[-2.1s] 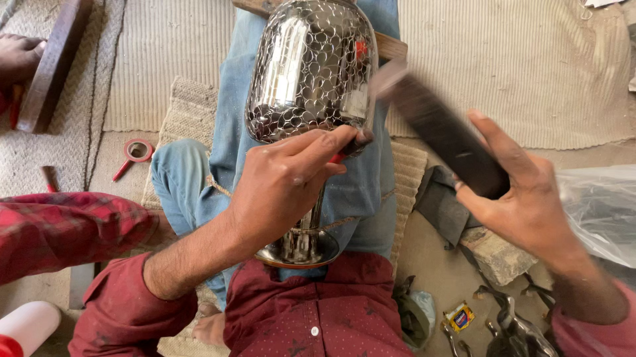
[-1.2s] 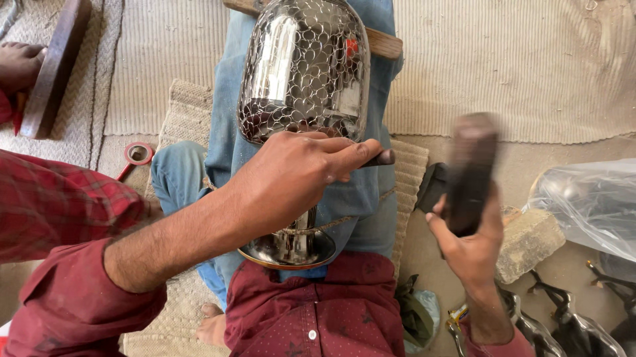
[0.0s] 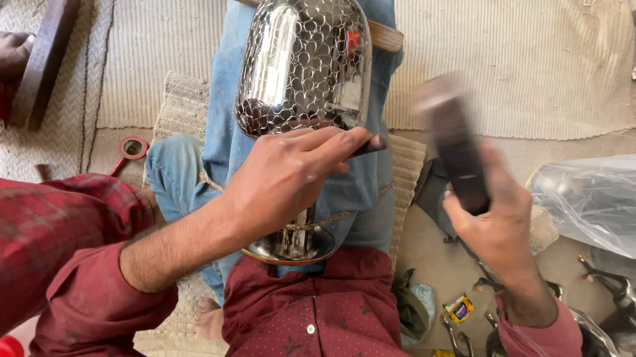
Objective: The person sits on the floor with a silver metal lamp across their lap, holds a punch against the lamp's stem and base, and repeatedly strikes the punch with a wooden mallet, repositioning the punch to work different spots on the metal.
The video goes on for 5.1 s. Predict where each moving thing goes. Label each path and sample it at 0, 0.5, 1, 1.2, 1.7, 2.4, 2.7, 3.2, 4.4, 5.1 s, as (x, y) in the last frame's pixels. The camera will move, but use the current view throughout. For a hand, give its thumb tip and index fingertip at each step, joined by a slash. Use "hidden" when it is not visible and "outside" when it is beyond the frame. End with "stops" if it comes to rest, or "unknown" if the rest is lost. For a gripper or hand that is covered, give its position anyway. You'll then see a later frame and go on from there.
dark wooden mallet: (456, 147) (450, 155) (424, 134) (408, 125) (381, 123) (453, 135) (493, 140) (470, 179) (470, 143) (394, 118)
metal punch with red band: (368, 146) (374, 145) (285, 149) (283, 151) (309, 151) (348, 152) (361, 156) (388, 177) (350, 159) (317, 157)
left hand: (333, 165)/(369, 135) (333, 164)/(372, 131) (303, 162)/(277, 126) (306, 166)/(271, 128) (314, 178)/(290, 160) (334, 174)/(348, 128) (327, 181)/(363, 137) (334, 183)/(394, 151) (317, 181)/(350, 139) (323, 173)/(312, 132)
right hand: (452, 191)/(488, 138) (454, 195)/(482, 143) (457, 183)/(460, 123) (465, 167)/(449, 102) (489, 155)/(439, 79) (489, 191)/(500, 110) (493, 190)/(516, 138) (455, 212)/(501, 167) (474, 189)/(497, 124) (478, 153)/(426, 82)

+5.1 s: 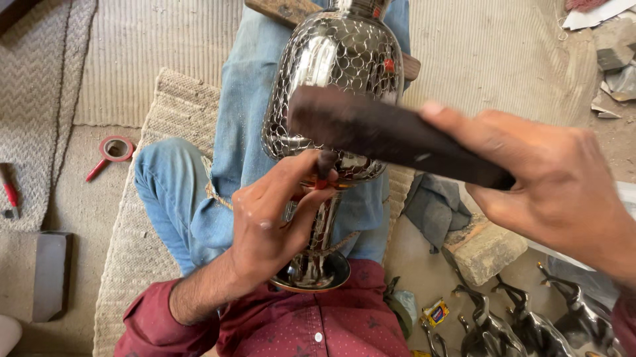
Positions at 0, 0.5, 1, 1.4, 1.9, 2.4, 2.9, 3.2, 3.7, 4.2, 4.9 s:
dark wooden mallet: (397, 137) (407, 135) (427, 123) (393, 163) (403, 100) (396, 166) (399, 193) (375, 215) (488, 265) (491, 241) (444, 255)
metal punch with red band: (324, 173) (312, 187) (323, 181) (316, 197) (306, 188) (324, 197) (248, 202) (239, 205) (275, 187) (365, 219) (378, 239)
left hand: (326, 187)/(322, 148) (326, 194)/(305, 171) (326, 196)/(328, 161) (322, 198)/(306, 185) (325, 201)/(300, 179) (328, 196)/(326, 180) (279, 211)/(244, 182) (266, 204)/(235, 190) (278, 192)/(275, 170) (344, 229)/(393, 209) (353, 239)/(411, 230)
right hand: (472, 176)/(433, 108) (504, 170)/(463, 97) (494, 179)/(484, 85) (503, 182)/(415, 135) (497, 176)/(461, 78) (506, 186)/(411, 126) (372, 250)/(385, 210) (341, 261)/(353, 219) (393, 276)/(434, 224) (395, 262)/(435, 232) (424, 258)/(456, 261)

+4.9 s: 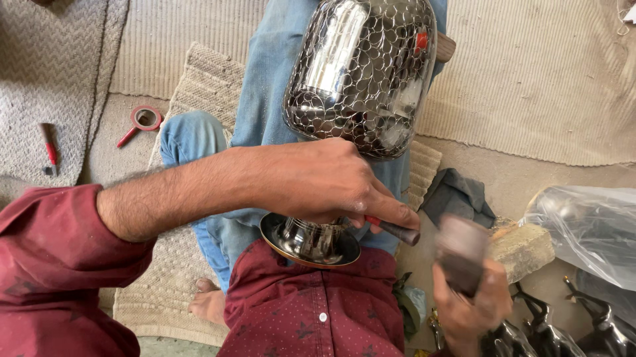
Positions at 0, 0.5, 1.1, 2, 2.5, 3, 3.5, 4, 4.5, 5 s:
dark wooden mallet: (462, 256) (542, 314) (467, 229) (552, 112) (425, 144) (419, 161) (479, 159) (483, 211) (473, 221) (522, 308)
metal punch with red band: (393, 229) (399, 225) (387, 199) (326, 172) (315, 165) (324, 184) (363, 174) (383, 195) (400, 201) (405, 238)
left hand: (367, 227)/(429, 222) (360, 224)/(425, 214) (344, 207)/(405, 177) (337, 193)/(323, 156) (332, 183)/(308, 144) (336, 187)/(322, 153) (347, 193)/(367, 154) (345, 204)/(398, 178) (341, 194)/(414, 184) (388, 238)/(428, 234)
right hand: (440, 257)/(474, 263) (480, 274)/(568, 298) (460, 242)/(501, 229) (496, 186)/(532, 138) (501, 192)/(461, 117) (506, 186)/(452, 117) (485, 221)/(499, 143) (466, 242)/(506, 197) (431, 254)/(471, 222) (448, 264)/(515, 280)

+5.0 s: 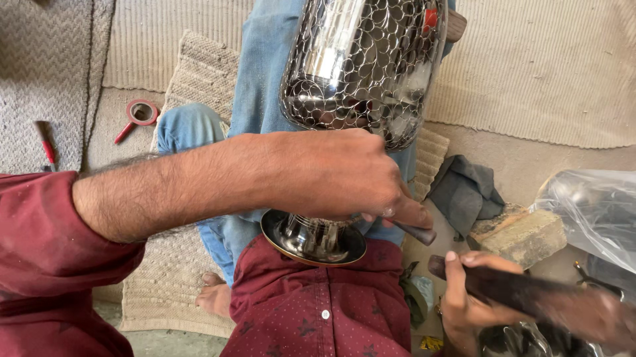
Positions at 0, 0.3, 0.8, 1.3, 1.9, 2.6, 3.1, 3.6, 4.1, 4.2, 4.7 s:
dark wooden mallet: (532, 296) (477, 262) (518, 210) (530, 140) (441, 126) (428, 141) (487, 126) (471, 184) (472, 213) (471, 216) (516, 272)
metal punch with red band: (412, 230) (406, 233) (409, 195) (374, 166) (327, 151) (322, 159) (364, 154) (399, 174) (414, 186) (416, 194) (411, 221)
left hand: (395, 230)/(435, 225) (382, 229)/(427, 227) (342, 195)/(418, 172) (339, 182)/(381, 148) (338, 167)/(322, 127) (338, 168)/(320, 136) (350, 173)/(364, 133) (337, 185)/(408, 154) (351, 162)/(430, 159) (365, 172)/(428, 172) (367, 197)/(422, 206)
right hand: (455, 252)/(525, 268) (450, 249)/(487, 256) (462, 228)/(527, 200) (490, 204)/(527, 142) (494, 174)/(491, 96) (512, 173)/(453, 119) (504, 197)/(504, 114) (472, 215)/(504, 170) (429, 234)/(465, 213) (433, 233)/(478, 214) (455, 234)/(486, 240)

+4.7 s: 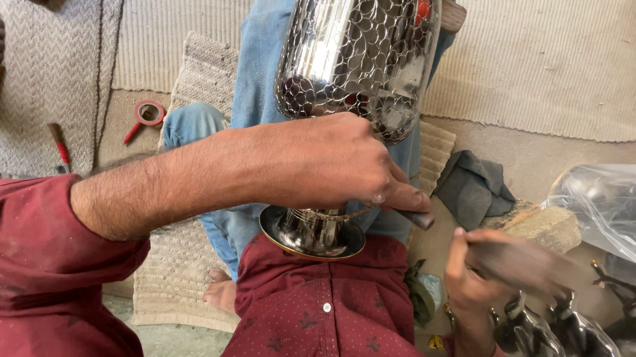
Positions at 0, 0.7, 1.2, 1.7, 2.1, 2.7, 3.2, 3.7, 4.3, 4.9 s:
dark wooden mallet: (527, 270) (569, 215) (468, 140) (588, 110) (454, 129) (519, 144) (470, 196) (501, 252) (521, 284) (457, 212)
metal punch with red band: (414, 217) (399, 166) (346, 134) (322, 147) (343, 147) (407, 156) (420, 180) (408, 206) (420, 214) (425, 198)
left hand: (370, 193)/(426, 202) (349, 172)/(410, 142) (350, 153)/(346, 112) (337, 160)/(315, 131) (344, 161)/(340, 134) (346, 178)/(414, 134) (357, 171)/(421, 151) (371, 188)/(418, 185) (381, 186)/(426, 189) (372, 182)/(421, 169)
right hand: (464, 231)/(495, 237) (497, 205)/(564, 193) (490, 187)/(514, 127) (500, 155)/(503, 112) (533, 175)/(504, 99) (490, 202)/(547, 145) (451, 224)/(489, 197) (434, 233)/(467, 226) (449, 239)/(545, 267) (429, 231)/(471, 221)

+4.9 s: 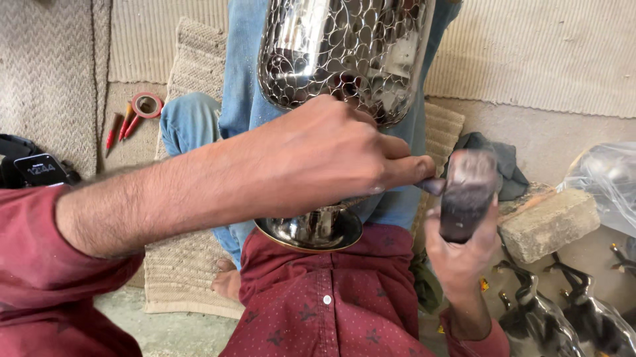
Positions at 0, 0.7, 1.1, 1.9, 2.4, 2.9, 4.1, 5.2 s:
dark wooden mallet: (467, 196) (419, 191) (399, 176) (486, 211) (491, 188) (500, 204) (455, 181) (471, 213)
metal punch with red band: (429, 184) (262, 144) (311, 165) (403, 129) (426, 124) (427, 130) (421, 153) (412, 178)
silver engraved metal lamp: (339, 77) (343, 76) (342, 73) (331, 63) stops
left hand: (373, 169)/(425, 154) (282, 145)/(258, 123) (292, 183)/(309, 155) (360, 128)/(419, 107) (364, 123)/(423, 95) (371, 128)/(426, 105) (372, 136)/(409, 134) (390, 152)/(391, 152)
right hand: (437, 217)/(481, 206) (365, 225)/(394, 180) (358, 217)/(376, 185) (405, 200)/(449, 181) (402, 204)/(453, 182) (426, 207)/(499, 201) (393, 200)/(462, 189) (405, 204)/(474, 209)

